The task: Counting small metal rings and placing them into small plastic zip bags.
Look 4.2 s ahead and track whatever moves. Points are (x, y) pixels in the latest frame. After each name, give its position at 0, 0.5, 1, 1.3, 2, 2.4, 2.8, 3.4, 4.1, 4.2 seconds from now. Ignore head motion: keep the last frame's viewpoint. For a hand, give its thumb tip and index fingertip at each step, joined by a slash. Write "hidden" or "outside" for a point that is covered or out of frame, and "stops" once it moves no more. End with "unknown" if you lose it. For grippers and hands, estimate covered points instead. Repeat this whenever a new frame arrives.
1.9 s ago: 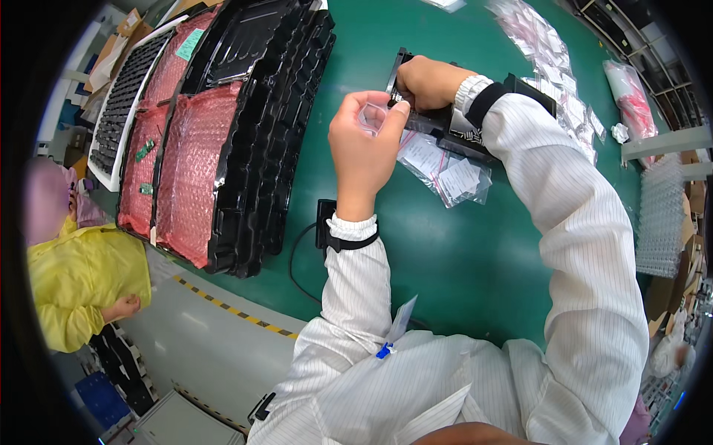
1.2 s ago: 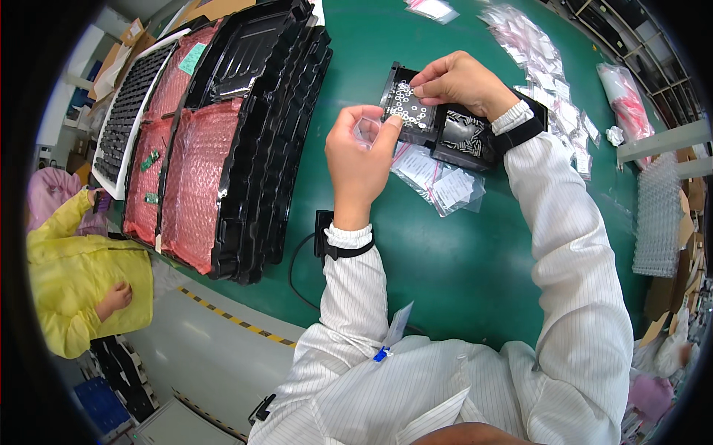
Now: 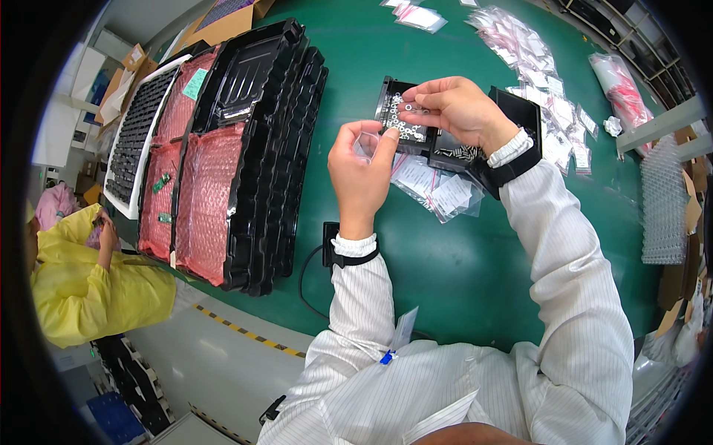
small clear zip bag: (367, 145) (369, 143) (373, 146) (383, 148) (384, 148) (386, 147) (388, 148) (391, 147) (430, 172) (444, 168)
few small metal rings: (414, 108) (419, 107) (423, 107) (426, 106) (425, 104) (427, 100) (433, 103) (404, 140) hidden hidden
left hand: (394, 131)/(380, 129) (398, 129)/(382, 128) (403, 135)/(385, 129) (411, 140)/(391, 128) (413, 139)/(393, 126) (414, 139)/(394, 126) (415, 140)/(395, 127) (412, 141)/(398, 124) (451, 182)/(443, 121) (462, 176)/(460, 130)
right hand: (416, 94)/(407, 97) (423, 96)/(413, 96) (431, 71)/(413, 89) (434, 67)/(414, 89) (433, 84)/(414, 88) (437, 94)/(418, 84) (445, 77)/(421, 87) (396, 95)/(392, 132) (445, 167)/(447, 160) (463, 160)/(468, 160)

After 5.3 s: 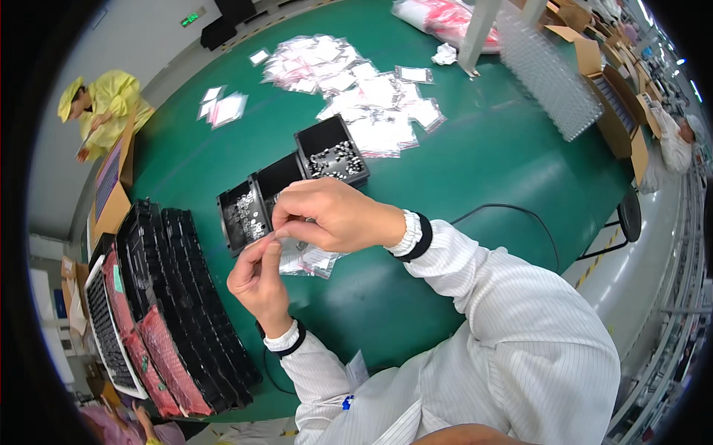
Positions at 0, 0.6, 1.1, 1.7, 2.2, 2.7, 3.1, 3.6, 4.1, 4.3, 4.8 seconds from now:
small clear zip bag: (287, 245) (305, 238) (299, 240) (381, 139) hidden hidden hidden hidden hidden hidden hidden
small clear zip bag with white label: hidden hidden hidden hidden (323, 252) (328, 255) (332, 278) (317, 255) (303, 224) (329, 266) (335, 260)
small stack of labelled zip bags: (312, 260) (312, 260) (312, 260) (312, 260) (312, 260) (302, 268) (310, 293) (311, 306) stops
left hand: (273, 244)/(271, 238) (292, 230)/(289, 223) (285, 225)/(284, 221) (271, 223)/(267, 210) (274, 250)/(263, 256) (296, 258)/(273, 252) (307, 279)/(286, 265) (312, 263)/(302, 245) (294, 242)/(288, 229) (316, 257)/(315, 245) (333, 242)/(319, 230)
right hand: (286, 230)/(287, 224) (301, 222)/(302, 215) (298, 221)/(298, 213) (388, 110)/(382, 100) (362, 215)/(356, 203) (350, 254)/(340, 237) (352, 261)/(335, 242) (335, 239)/(329, 232) (331, 224)/(330, 219) (337, 226)/(334, 203) (352, 238)/(346, 224)

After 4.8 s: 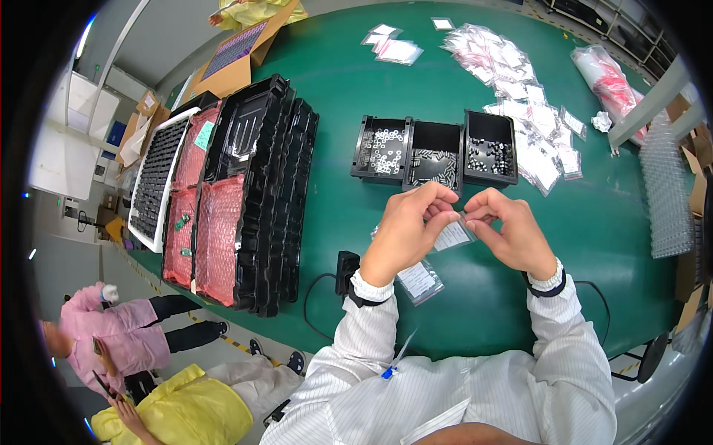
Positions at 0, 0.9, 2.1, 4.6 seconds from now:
small clear zip bag with white label: (451, 233) (499, 188) (477, 170) (467, 181)
left hand: (456, 217)/(450, 200) (498, 197)/(485, 199) (485, 189)/(483, 190) (464, 200)/(462, 197)
right hand: (471, 224)/(473, 208) (502, 191)/(510, 175) (506, 191)/(508, 173) unknown

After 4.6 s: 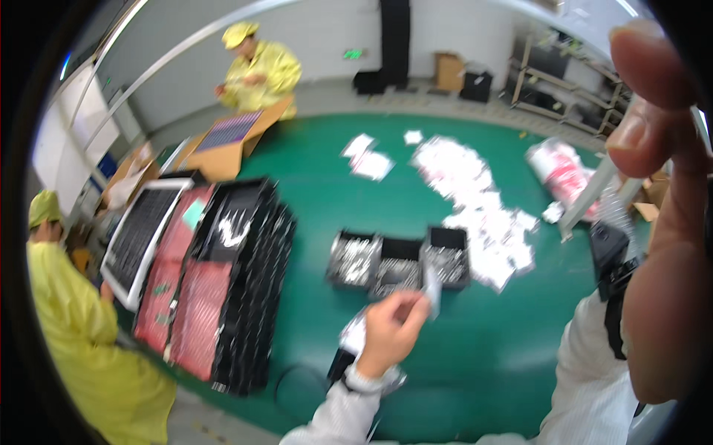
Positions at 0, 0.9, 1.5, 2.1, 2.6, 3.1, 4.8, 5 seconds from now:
small clear zip bag with white label: (431, 285) (423, 286) (424, 280) (406, 281) (418, 286) (424, 272) (432, 277) hidden
left hand: (428, 301)/(427, 299) (409, 291)/(408, 294) (417, 290)/(416, 291) (413, 284)/(414, 285) (415, 285)/(412, 288) (423, 281)/(415, 286) (421, 287)/(412, 291) (419, 291)/(408, 297)

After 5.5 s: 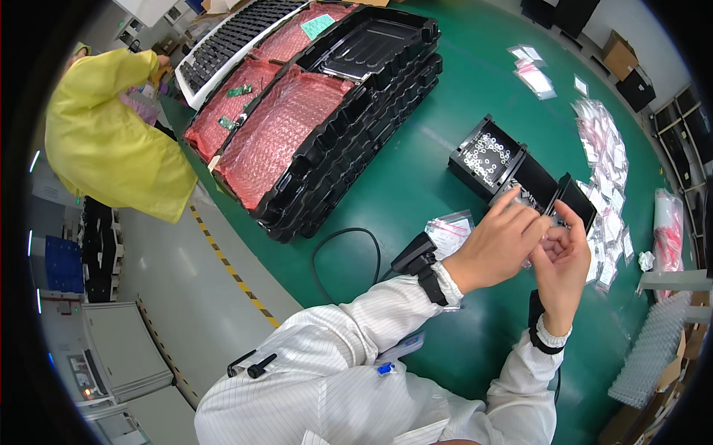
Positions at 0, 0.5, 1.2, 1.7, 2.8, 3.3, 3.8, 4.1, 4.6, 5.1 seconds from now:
small clear zip bag with white label: hidden hidden (507, 237) (507, 239) (505, 242) (506, 239) (507, 234) (515, 249) (512, 258) (507, 247)
few small metal nuts: hidden hidden hidden hidden (574, 226) (527, 239) hidden hidden hidden hidden
left hand: (529, 248)/(548, 217) (526, 260)/(545, 245) (530, 263)/(525, 231) (522, 259)/(522, 235) (519, 262)/(521, 237) (521, 248)/(521, 232) (520, 243)/(512, 230) (519, 260)/(524, 234) (510, 297)/(533, 232) (512, 278)/(526, 232)
right hand: (538, 240)/(554, 206) (535, 250)/(564, 200) (556, 230)/(567, 207) (550, 220)/(551, 210) (595, 217)/(576, 209) (542, 237)/(525, 241) (541, 251)/(519, 260) (517, 252)/(498, 240) (521, 254)/(502, 241) (527, 270)/(516, 263)

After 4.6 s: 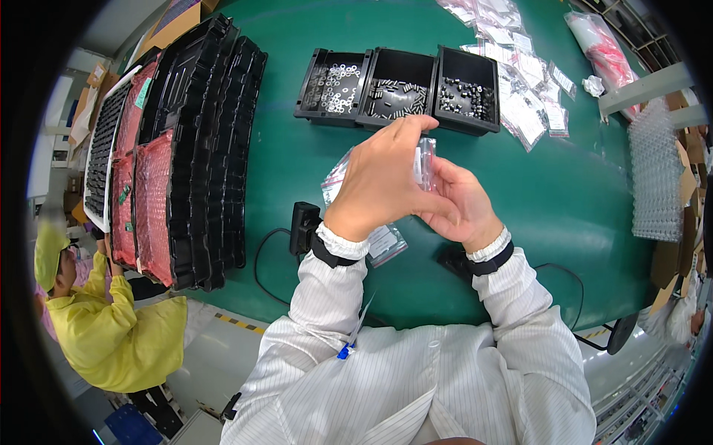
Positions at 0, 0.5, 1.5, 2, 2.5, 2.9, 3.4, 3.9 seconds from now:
small clear zip bag with white label: (424, 165) (409, 158) (418, 171) (413, 165) (413, 164) (413, 163) (410, 165) (382, 140)
few small metal pins: hidden hidden hidden hidden (397, 81) (416, 78) (419, 82) (406, 103)
left hand: (447, 206)/(428, 125) (436, 185)/(419, 131) (439, 187)/(431, 169) (430, 180)/(417, 161) unknown
right hand: (435, 154)/(404, 155) (450, 167)/(435, 166) (430, 104)/(429, 78) (411, 108)/(401, 102) (410, 82)/(405, 82) (424, 60)/(412, 70) (426, 53)/(411, 73) (421, 64)/(400, 92)

